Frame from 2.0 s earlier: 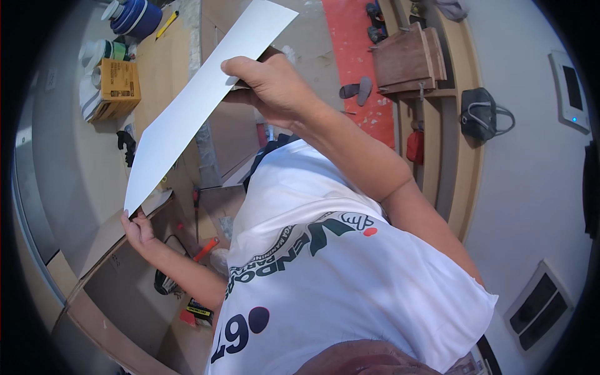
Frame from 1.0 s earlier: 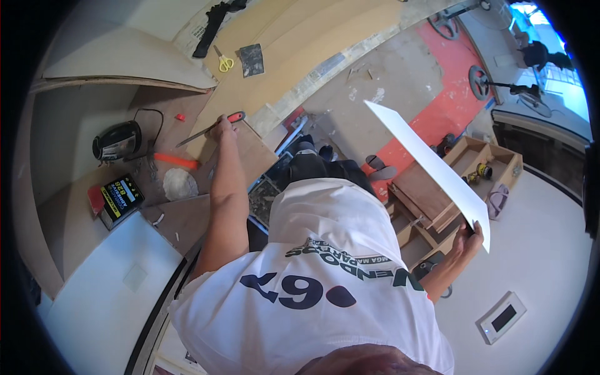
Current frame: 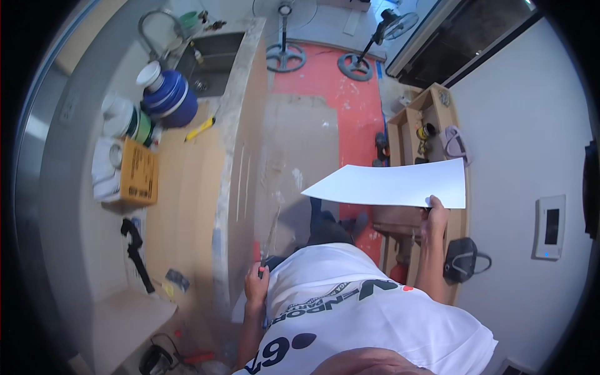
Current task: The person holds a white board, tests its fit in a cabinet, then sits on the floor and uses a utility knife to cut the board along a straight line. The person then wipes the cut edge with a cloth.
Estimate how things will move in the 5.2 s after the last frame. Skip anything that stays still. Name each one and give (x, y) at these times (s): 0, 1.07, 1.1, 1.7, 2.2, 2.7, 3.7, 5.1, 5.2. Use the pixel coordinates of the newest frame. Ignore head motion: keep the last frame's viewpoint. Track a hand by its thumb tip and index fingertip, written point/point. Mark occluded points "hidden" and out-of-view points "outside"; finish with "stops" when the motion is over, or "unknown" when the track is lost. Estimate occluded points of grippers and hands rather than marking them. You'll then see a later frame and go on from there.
white laminate board: (394, 185) (380, 16) (379, 13) outside outside outside outside outside outside
metal file with red and black handle: (265, 258) (335, 14) (336, 13) outside outside outside outside outside outside
left hand: (267, 267)/(260, 263) (320, 37)/(317, 38) (322, 36)/(319, 36) (338, 6)/(337, 7) outside outside outside outside outside
right hand: (432, 195)/(432, 191) (398, 25)/(403, 25) (396, 22)/(400, 23) outside outside outside outside outside outside

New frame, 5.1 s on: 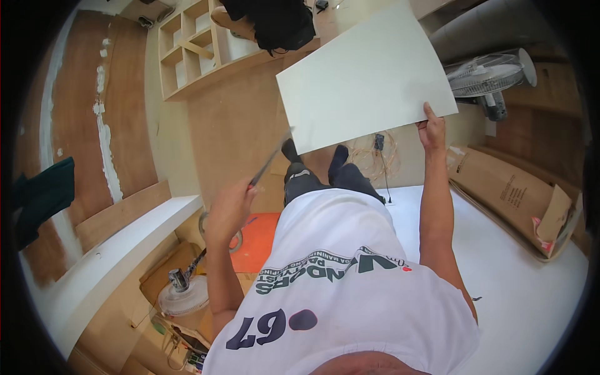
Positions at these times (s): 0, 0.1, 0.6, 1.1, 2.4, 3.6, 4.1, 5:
white laminate board: (366, 82) (365, 84) (351, 82) (336, 83) (348, 112) (358, 101) (345, 87) (334, 81)
metal file with red and black handle: (264, 169) (245, 175) (255, 201) (261, 210) (271, 216) (258, 144) (251, 120) (257, 126)
left hand: (252, 190)/(250, 188) (243, 195)/(242, 195) (257, 208)/(262, 211) (267, 212)/(272, 214) (283, 231)/(289, 236) (255, 163)/(252, 163) (249, 138)/(240, 136) (291, 155)/(271, 143)
right hand: (425, 103)/(427, 94) (426, 104)/(428, 95) (426, 105)/(425, 96) (426, 108)/(419, 100) (397, 121)/(399, 116) (383, 126)/(390, 123) (382, 110)/(387, 106) (373, 99)/(377, 95)

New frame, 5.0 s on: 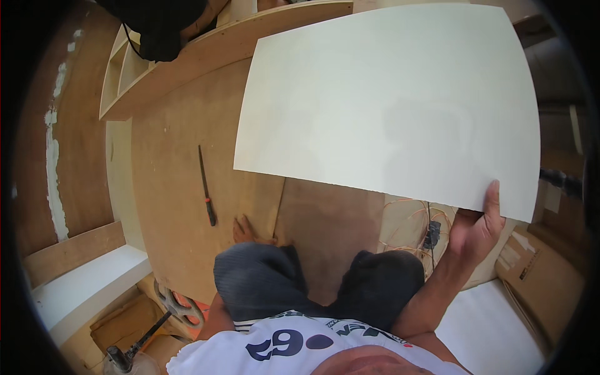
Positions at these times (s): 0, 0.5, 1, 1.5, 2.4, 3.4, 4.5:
white laminate board: (392, 105) (445, 137) (482, 155) (487, 156) (506, 166) (197, 225) (186, 212)
long plywood strip: (265, 202) (265, 202) (265, 202) (265, 202) (265, 202) (265, 202) (270, 145)
right hand: (498, 186)/(499, 170) (523, 220)/(521, 204) (525, 226)/(525, 213) (525, 225)/(524, 212) (522, 224)/(522, 211) (333, 120)/(326, 110) (267, 183)/(275, 178)

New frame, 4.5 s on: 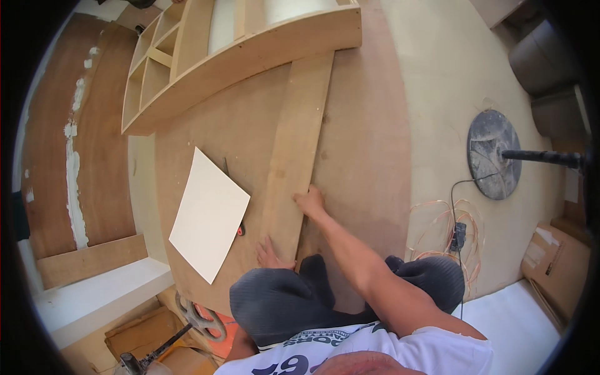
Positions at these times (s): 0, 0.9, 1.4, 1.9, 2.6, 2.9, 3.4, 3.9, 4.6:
white laminate board: (209, 214) (209, 214) (209, 214) (209, 214) (209, 214) (209, 214) (205, 215) (186, 209) (304, 158)
long plywood strip: (295, 155) (303, 142) (340, 124) (415, 123) (466, 146) (447, 104) (426, 107) stops
right hand: (294, 194)/(301, 188) (290, 218)/(296, 217) (316, 171)/(325, 171) (427, 87)/(421, 89) (454, 189)/(460, 182) (450, 149)/(457, 139) (418, 195)/(420, 186) (425, 235)/(427, 220) (426, 195)/(426, 193)

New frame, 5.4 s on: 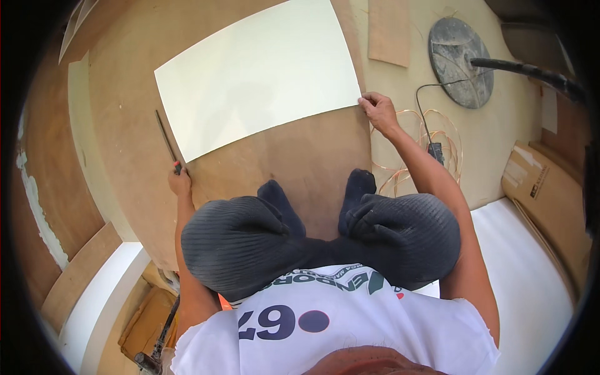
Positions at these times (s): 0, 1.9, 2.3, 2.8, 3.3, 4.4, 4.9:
white laminate board: (258, 77) (299, 94) (304, 95) (314, 89) (268, 83) (319, 90) (322, 74)
metal file with red and black handle: (169, 142) (193, 175) stops
left hand: (184, 168)/(176, 170) (205, 138)/(186, 132) (204, 139)/(185, 133) (202, 139)/(185, 132) (203, 141)/(186, 134) stops
right hand: (360, 98)/(360, 99) (373, 119)/(372, 116) (368, 114)/(370, 114) (367, 115)/(369, 117) stops

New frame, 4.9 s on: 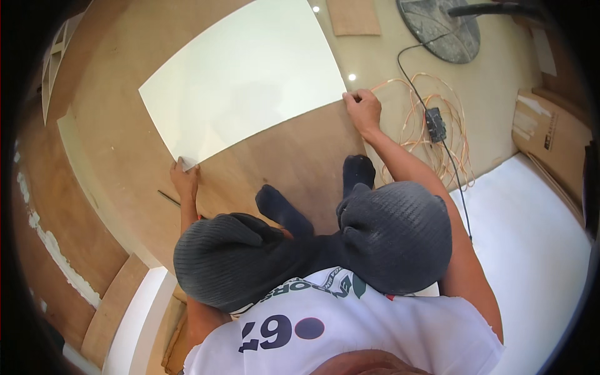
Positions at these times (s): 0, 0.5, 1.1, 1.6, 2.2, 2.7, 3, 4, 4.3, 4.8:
left hand: (195, 167)/(179, 158) (291, 31)/(297, 18) (305, 17)/(312, 15) (307, 14)/(305, 16) (309, 15)/(306, 15) (309, 15)/(309, 15) (307, 16)/(310, 14) (325, 70)/(306, 18) (326, 76)/(303, 22) (328, 78)/(303, 25)
right hand: (345, 95)/(350, 99) (346, 100)/(351, 105) (347, 102)/(350, 104) (347, 102)/(350, 104) (348, 102)/(350, 104) (347, 102)/(350, 104) (346, 101)/(349, 104) (348, 103)/(351, 105) (348, 107)/(351, 108) (349, 111)/(352, 113)

